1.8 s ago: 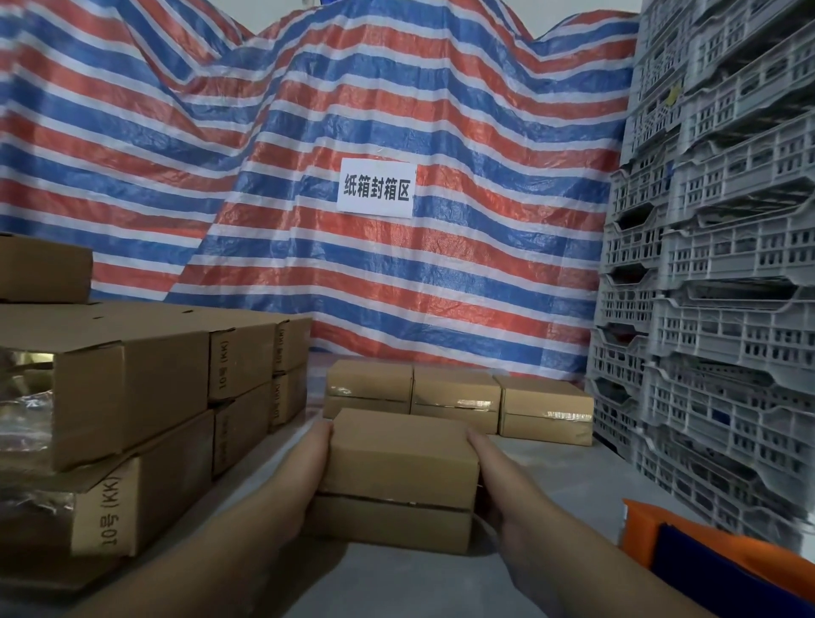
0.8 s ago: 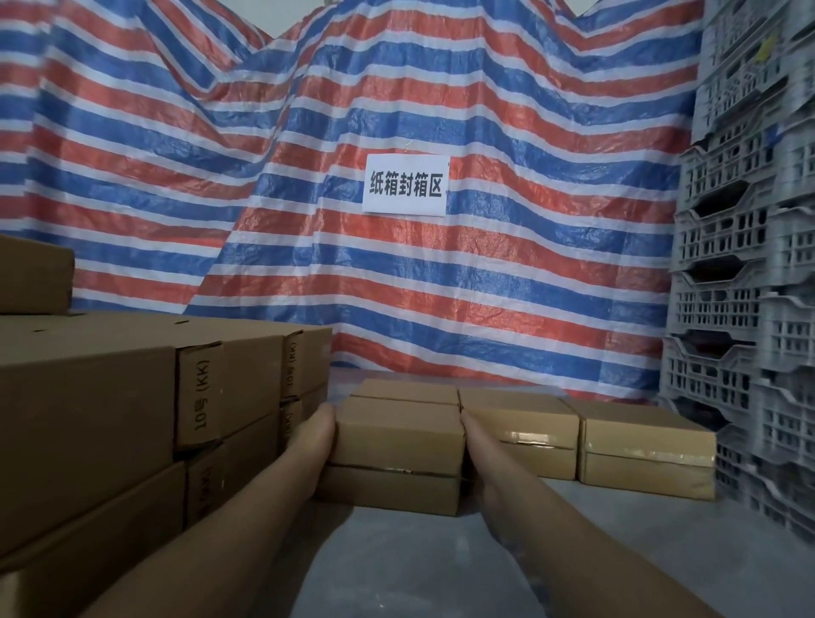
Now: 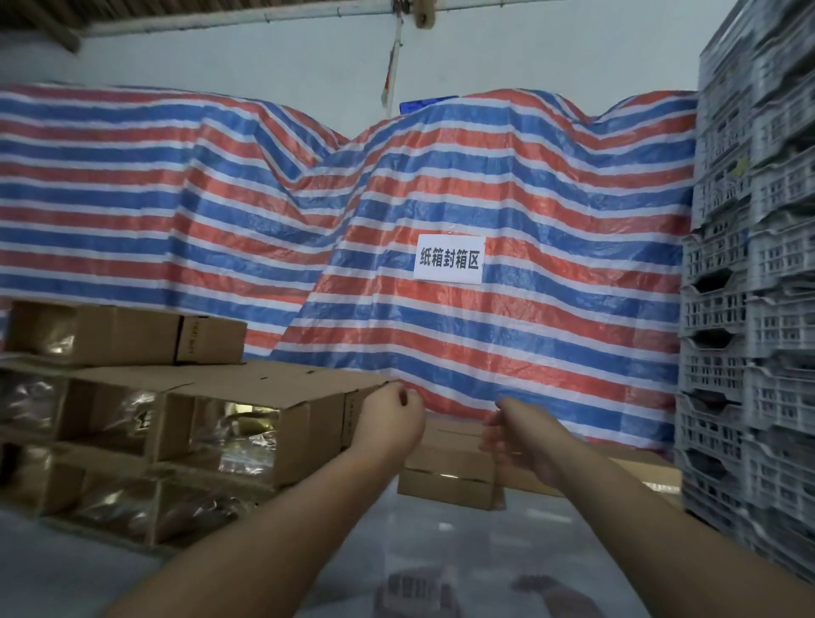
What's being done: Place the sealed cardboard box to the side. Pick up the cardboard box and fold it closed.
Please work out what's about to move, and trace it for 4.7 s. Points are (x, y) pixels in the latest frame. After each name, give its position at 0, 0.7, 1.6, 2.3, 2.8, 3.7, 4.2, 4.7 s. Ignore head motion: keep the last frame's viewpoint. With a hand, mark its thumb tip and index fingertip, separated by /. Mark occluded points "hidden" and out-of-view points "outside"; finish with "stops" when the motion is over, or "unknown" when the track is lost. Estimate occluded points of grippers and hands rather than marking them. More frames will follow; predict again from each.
brown cardboard box with flaps: (92, 334) (92, 334) (112, 330) (193, 268) (453, 408) (534, 568) (527, 546) (529, 552)
left hand: (410, 387)/(422, 404) (215, 312)/(217, 331) (89, 296)/(97, 305) (225, 203)/(223, 209) (457, 316)/(461, 329) (499, 380)/(501, 401) (450, 443)/(467, 457) (442, 459)/(481, 479)
right hand: (495, 407)/(487, 428) (287, 318)/(307, 310) (88, 315)/(144, 280) (238, 210)/(228, 219) (500, 329)/(492, 347) (603, 480)/(593, 502) (626, 457)/(559, 488) (619, 476)/(562, 502)

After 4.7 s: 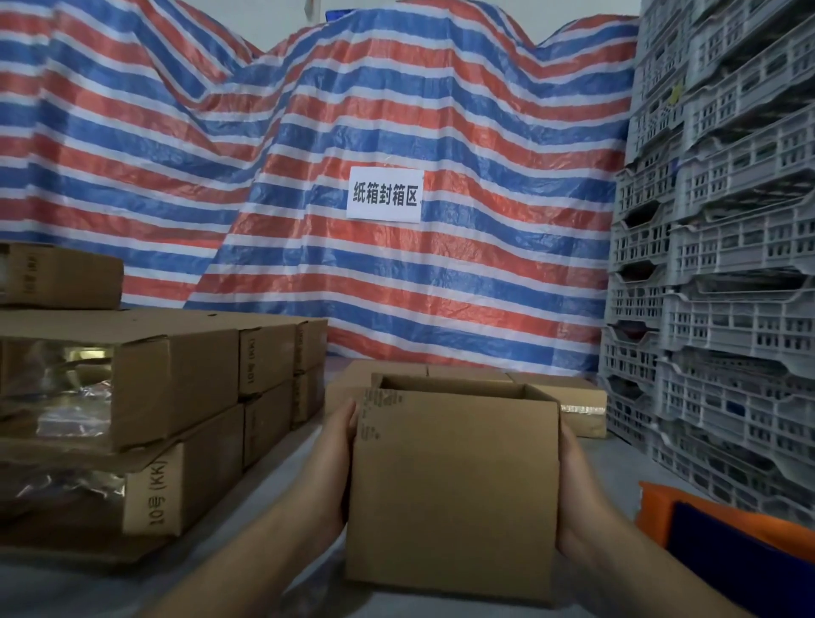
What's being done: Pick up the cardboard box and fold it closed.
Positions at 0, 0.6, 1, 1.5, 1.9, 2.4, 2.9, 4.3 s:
left hand: (355, 397)/(399, 415) (384, 412)/(404, 437) (382, 418)/(403, 448) (382, 413)/(390, 386) (388, 398)/(402, 398) (390, 392)/(411, 412) (394, 391)/(413, 421) (339, 357)/(417, 400)
right hand: (552, 397)/(491, 431) (551, 402)/(486, 440) (545, 406)/(483, 444) (554, 396)/(483, 429) (539, 395)/(481, 428) (537, 390)/(488, 421) (528, 398)/(495, 417) (510, 437)/(486, 454)

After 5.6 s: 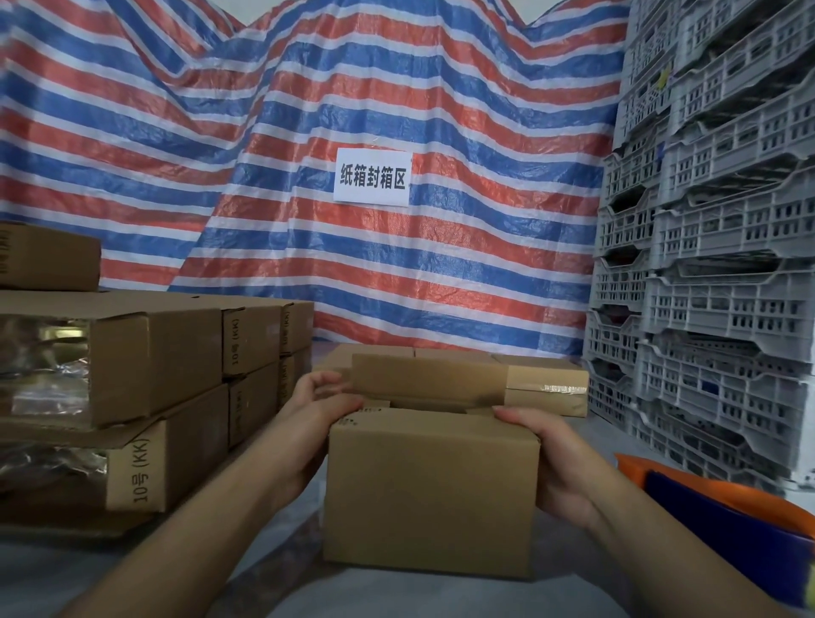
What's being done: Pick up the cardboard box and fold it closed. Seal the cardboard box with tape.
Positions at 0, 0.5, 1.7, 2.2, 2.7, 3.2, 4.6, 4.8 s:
blue and orange tape dispenser: (726, 529) (726, 529) (726, 529) (726, 529) (690, 504) (606, 363) (415, 325) (417, 321)
left hand: (364, 398)/(354, 375) (372, 386)/(372, 405) (521, 396)/(491, 378) (505, 455)/(481, 397) (510, 453)/(479, 399) (462, 355)/(466, 390) (385, 326)/(394, 330) (384, 346)/(388, 342)
right hand: (490, 416)/(464, 425) (482, 406)/(462, 422) (488, 407)/(472, 403) (562, 396)/(578, 412) (638, 489)/(700, 510) (587, 323)/(598, 380) (437, 275)/(438, 317) (426, 275)/(434, 319)

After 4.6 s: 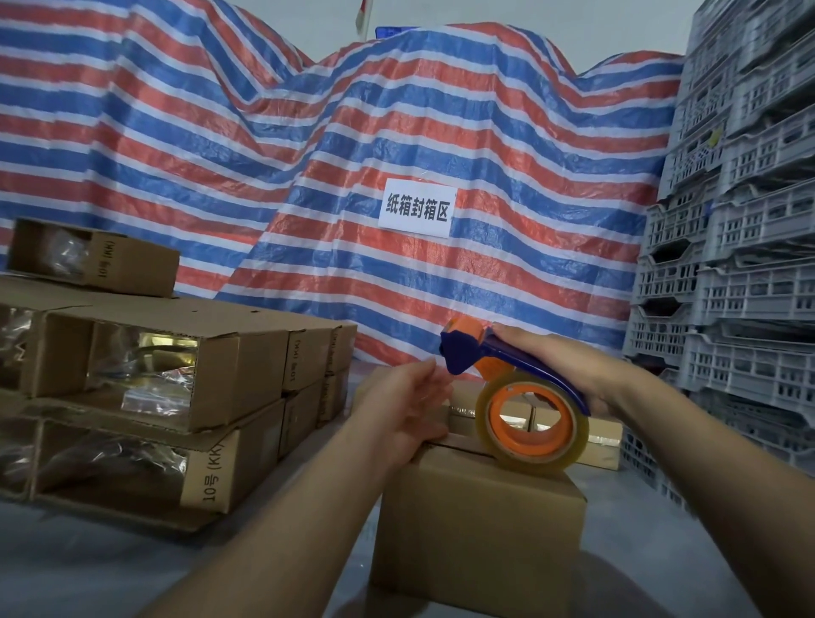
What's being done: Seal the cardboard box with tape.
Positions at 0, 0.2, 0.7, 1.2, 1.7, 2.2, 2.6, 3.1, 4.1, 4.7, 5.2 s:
blue and orange tape dispenser: (520, 398) (520, 395) (529, 399) (528, 406) (502, 413) (495, 416) (499, 417) (501, 416) (583, 431) (586, 429) (655, 457)
left hand: (441, 366)/(448, 371) (439, 385)/(443, 382) (420, 398)/(410, 379) (393, 374)/(389, 392) (378, 428)/(374, 433) (387, 449)/(388, 464) (394, 450)/(397, 478) (382, 423)/(390, 446) (405, 423)/(403, 451) (496, 480)/(459, 430) (492, 486)/(457, 413)
right hand: (496, 327)/(489, 362) (486, 326)/(485, 364) (484, 346)/(491, 375) (468, 354)/(480, 375) (441, 366)/(462, 387) (433, 373)/(453, 390) (433, 377)/(455, 389) (433, 376)/(454, 389) (503, 386)/(538, 412) (497, 391)/(527, 409) (555, 406)/(597, 433)

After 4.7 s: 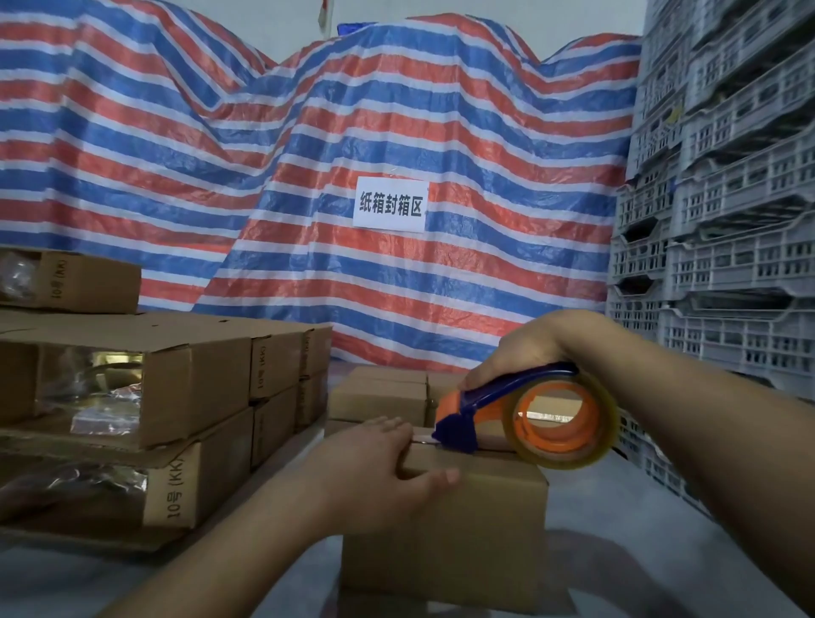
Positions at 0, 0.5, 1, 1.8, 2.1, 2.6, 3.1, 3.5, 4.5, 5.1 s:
blue and orange tape dispenser: (535, 412) (599, 432) (599, 439) (631, 474) (664, 465) (635, 459) (649, 544) (610, 518) stops
left hand: (456, 469)/(424, 422) (452, 476)/(422, 406) (517, 499)/(484, 428) (568, 503)/(540, 446) (560, 503)/(531, 427) (565, 503)/(542, 442) (561, 505)/(538, 445) (563, 504)/(539, 444) (525, 448)/(517, 372) (386, 476)/(384, 434)
right hand: (459, 381)/(492, 396) (516, 391)/(560, 414) (518, 393)/(559, 423) (557, 410)/(587, 448) (594, 402)/(611, 436) (564, 448)/(614, 431) (606, 508)/(679, 536) (563, 385)/(544, 398) (524, 440)/(499, 464) (484, 502)/(508, 443)

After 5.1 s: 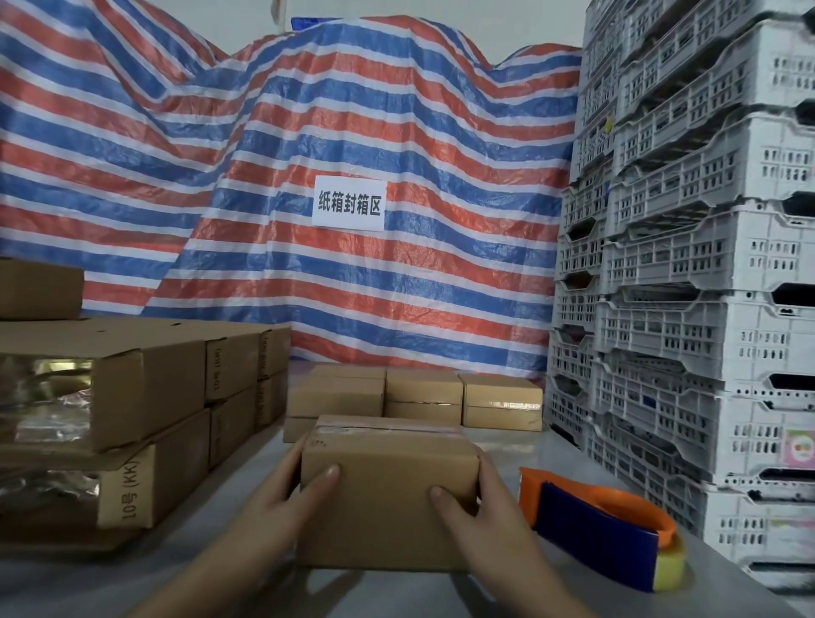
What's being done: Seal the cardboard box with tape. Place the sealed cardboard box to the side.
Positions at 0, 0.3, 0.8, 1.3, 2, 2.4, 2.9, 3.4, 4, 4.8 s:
brown cardboard box with flaps: (388, 496) (392, 472) (429, 462) (430, 458) (429, 418) (426, 412) (410, 410) (410, 410) hidden hidden
open cardboard box with bagged goods: (39, 289) (39, 289) (39, 289) (39, 289) (39, 289) (39, 289) (39, 289) (39, 289) (39, 289) outside
left hand: (336, 463)/(335, 426) (347, 426)/(343, 420) (382, 413)/(376, 430) (419, 457)/(410, 408) (422, 414)/(409, 390) (417, 411)/(394, 386) (370, 363)/(372, 358) (201, 399)/(219, 403) outside outside
right hand: (425, 480)/(446, 427) (433, 442)/(446, 424) (466, 408)/(478, 432) (450, 469)/(462, 437) (448, 421)/(463, 408) (443, 414)/(461, 402) (411, 346)/(427, 359) (267, 439)/(274, 470) (69, 206)/(116, 176) (12, 241)/(79, 204)

